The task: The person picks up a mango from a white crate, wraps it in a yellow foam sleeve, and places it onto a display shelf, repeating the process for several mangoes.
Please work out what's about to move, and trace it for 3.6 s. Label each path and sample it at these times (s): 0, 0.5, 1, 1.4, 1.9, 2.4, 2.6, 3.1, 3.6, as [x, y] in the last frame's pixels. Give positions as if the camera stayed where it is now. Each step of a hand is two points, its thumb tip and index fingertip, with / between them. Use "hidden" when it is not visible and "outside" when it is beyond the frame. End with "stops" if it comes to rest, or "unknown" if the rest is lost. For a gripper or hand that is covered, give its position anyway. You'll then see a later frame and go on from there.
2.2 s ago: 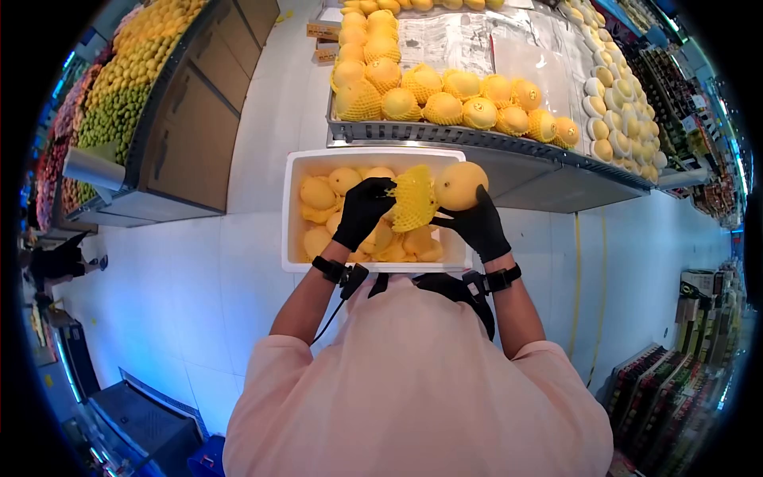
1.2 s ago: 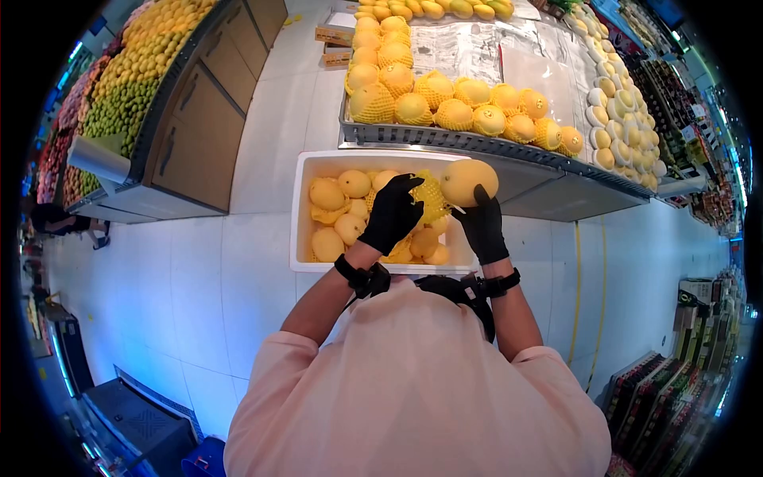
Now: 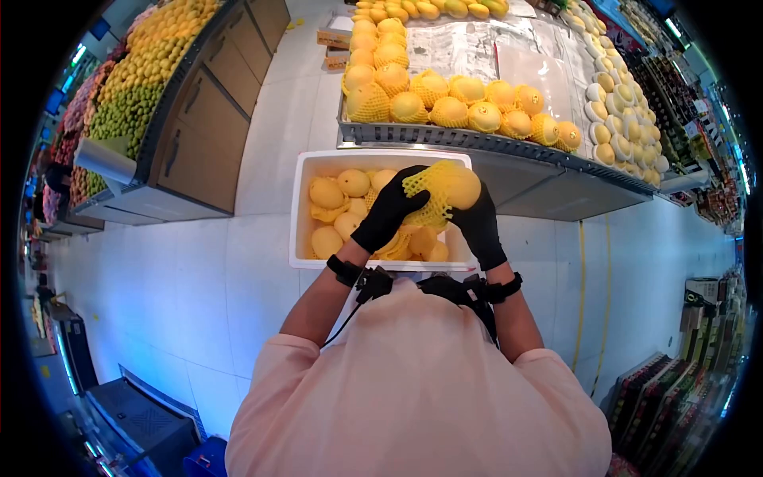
yellow mango: [453, 187] [411, 180] [410, 181] [410, 186] [409, 188] [430, 200] [440, 198] [483, 179] [522, 183]
yellow foam net sleeve: [428, 196] [405, 205] [405, 206] [405, 210] [406, 208] [409, 197] [418, 195] [467, 179] [513, 183]
left hand: [424, 192]/[427, 171] [429, 219]/[412, 177] [428, 220]/[417, 181] [423, 222]/[415, 188] [360, 184]/[410, 179] [404, 190]/[416, 168] [410, 187]/[424, 171] [501, 195]/[486, 147] [542, 203]/[527, 163]
right hand: [443, 211]/[462, 178] [437, 221]/[446, 195] [439, 216]/[437, 206] [442, 216]/[433, 213] [432, 210]/[432, 184] [422, 228]/[442, 175] [433, 225]/[459, 172] [503, 191]/[511, 161] [558, 190]/[560, 162]

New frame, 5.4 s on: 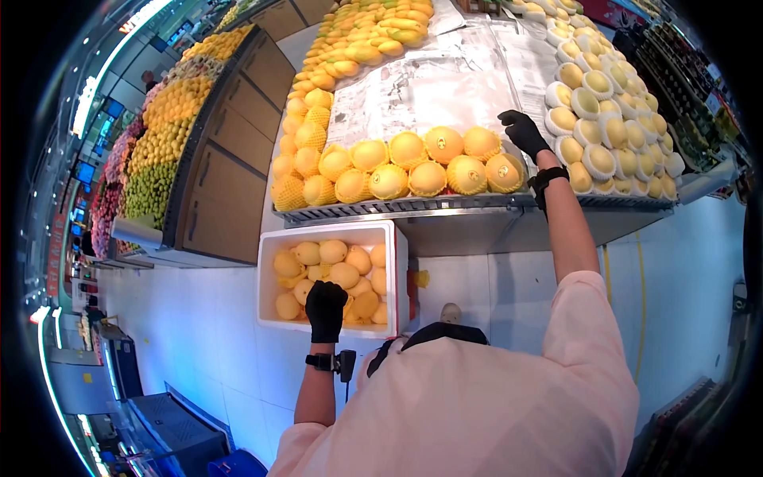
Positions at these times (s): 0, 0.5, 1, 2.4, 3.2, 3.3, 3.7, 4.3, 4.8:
yellow mango: [366, 304] [366, 304] [366, 304] [366, 304] [366, 304] [365, 305] [347, 305] [320, 287] [265, 291]
left hand: [330, 289]/[334, 293] [314, 288]/[316, 301] [317, 295]/[316, 304] [279, 297]/[281, 305] [260, 307]/[261, 315] [261, 309]/[263, 315] [258, 301]/[257, 309] [275, 285]/[286, 282] [268, 313]/[268, 287]
right hand: [508, 128]/[499, 119] [495, 172]/[497, 176] [460, 257]/[463, 259] [360, 300]/[365, 297] [356, 291]/[366, 294] [356, 291]/[367, 293] [334, 294]/[348, 297] [314, 284]/[323, 276] [264, 291]/[268, 270]

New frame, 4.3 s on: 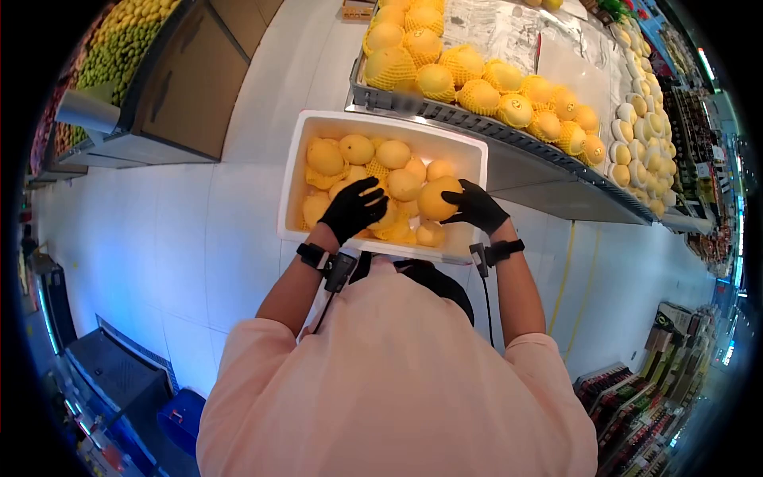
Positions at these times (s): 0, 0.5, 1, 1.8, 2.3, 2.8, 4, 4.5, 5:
yellow mango: [440, 199] [412, 194] [408, 167] [442, 186] [475, 200] [490, 212] [457, 195] [426, 182] [441, 180]
yellow foam net sleeve: [322, 179] [322, 179] [322, 179] [322, 179] [322, 179] [332, 179] [324, 175] [368, 175] [385, 187]
left hand: [363, 184]/[376, 183] [421, 229]/[426, 190] [414, 192]/[394, 154] [419, 216]/[398, 170] [330, 189]/[335, 184] [323, 169]/[326, 170] [314, 193]/[308, 196] [346, 185]/[338, 183] [354, 186]/[352, 177]
right hand: [447, 194]/[441, 186] [423, 195]/[420, 163] [430, 177]/[419, 157] [456, 189]/[442, 170] [481, 214]/[467, 192] [509, 219]/[483, 201] [475, 200]/[453, 180] [434, 189]/[422, 171] [457, 182]/[431, 171]

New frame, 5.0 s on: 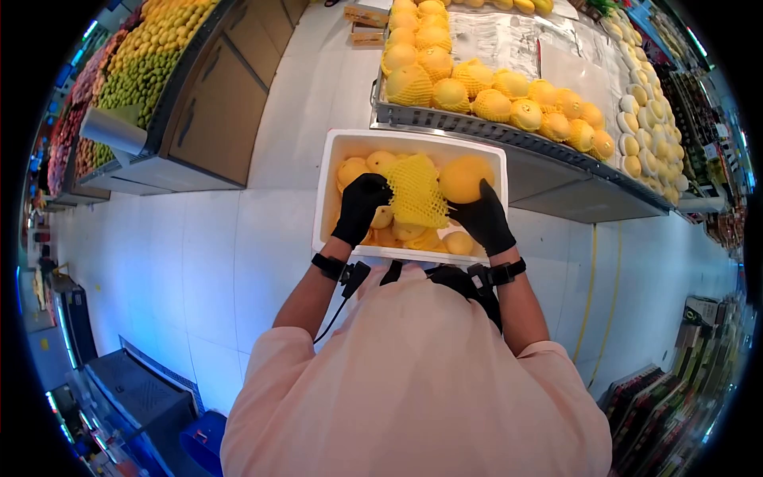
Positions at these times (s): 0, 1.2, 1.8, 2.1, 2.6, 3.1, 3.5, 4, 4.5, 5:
yellow mango: [466, 180] [512, 191] [559, 194] [570, 196] [577, 195] [569, 200] [571, 200] [557, 194] [546, 200] [584, 219]
yellow foam net sleeve: [416, 191] [538, 192] [593, 211] [596, 214] [635, 213] [639, 225] [637, 221] [649, 244] [646, 243] [681, 234]
left hand: [387, 192]/[385, 184] [464, 188]/[469, 181] [510, 193]/[519, 190] [510, 194]/[507, 188] [545, 200]/[554, 177] [552, 208]/[573, 178] [549, 224]/[558, 175] [559, 230]/[554, 170] [543, 233]/[542, 182] [571, 241]/[585, 185]
right hand: [482, 180]/[456, 173] [510, 202]/[510, 187] [561, 202]/[554, 189] [569, 205]/[566, 192] [574, 205]/[578, 190] [570, 208]/[565, 191] [570, 211]/[568, 191] [567, 213]/[575, 187] [578, 222]/[586, 185] [574, 243]/[599, 197]

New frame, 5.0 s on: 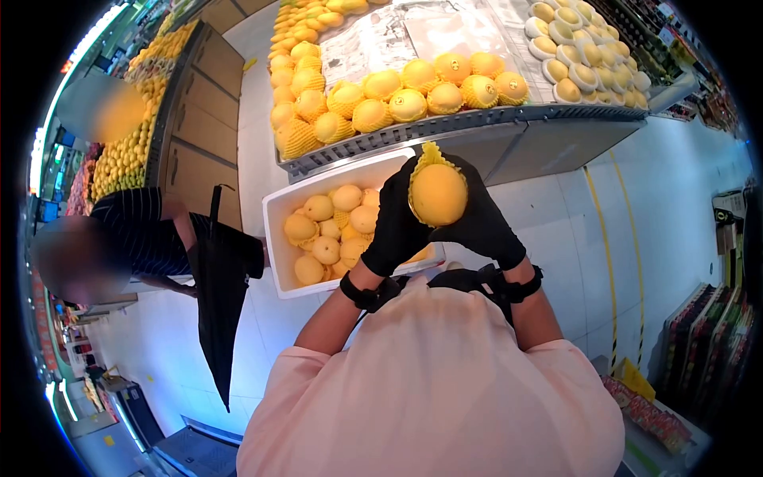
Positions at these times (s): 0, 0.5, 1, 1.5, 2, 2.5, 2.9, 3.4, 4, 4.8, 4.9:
yellow mango: [438, 194] [491, 183] [518, 208] [504, 214] [496, 214] [515, 149] [549, 54] [512, 58] stops
yellow foam net sleeve: [427, 173] [466, 189] [499, 208] [484, 215] [481, 217] [502, 154] [539, 54] [504, 59] stops
left hand: [447, 221]/[416, 161] [489, 236]/[466, 155] [503, 226]/[501, 186] [494, 238]/[484, 182] [494, 238]/[488, 193] [506, 165]/[489, 136] [476, 173]/[477, 185] [470, 180]/[473, 185] [466, 173]/[469, 181] [434, 192]/[435, 207] [429, 193]/[430, 209]
right hand: [426, 228]/[445, 161] [477, 208]/[493, 166] [514, 220]/[523, 174] [502, 227]/[511, 180] [494, 218]/[492, 188] [517, 148]/[514, 127] [541, 58]/[549, 43] [508, 64]/[507, 48] [525, 75]/[508, 44] [541, 75]/[547, 84] [542, 89]/[549, 97]

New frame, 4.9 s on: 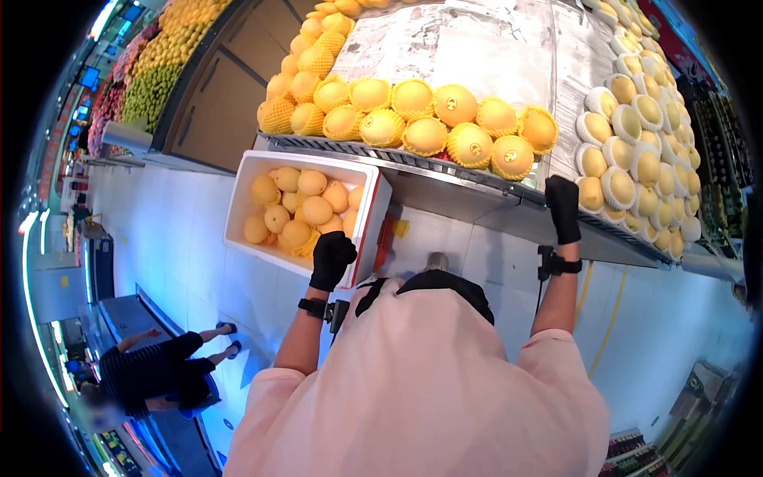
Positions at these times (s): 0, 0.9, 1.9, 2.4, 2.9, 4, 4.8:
yellow mango: [317, 211] [317, 211] [323, 206] [325, 207] [301, 199] [262, 222] [267, 217]
left hand: [338, 234]/[331, 248] [300, 241]/[300, 237] [332, 204]/[320, 206] [333, 207]/[323, 208] [299, 208]/[297, 190] [267, 250]/[249, 211] [249, 221]/[279, 228]
right hand: [545, 180]/[550, 193] [408, 245]/[406, 246] [385, 269]/[385, 269] [391, 264]/[391, 266] [328, 239]/[326, 241] [262, 236]/[278, 204] [259, 223]/[272, 201]

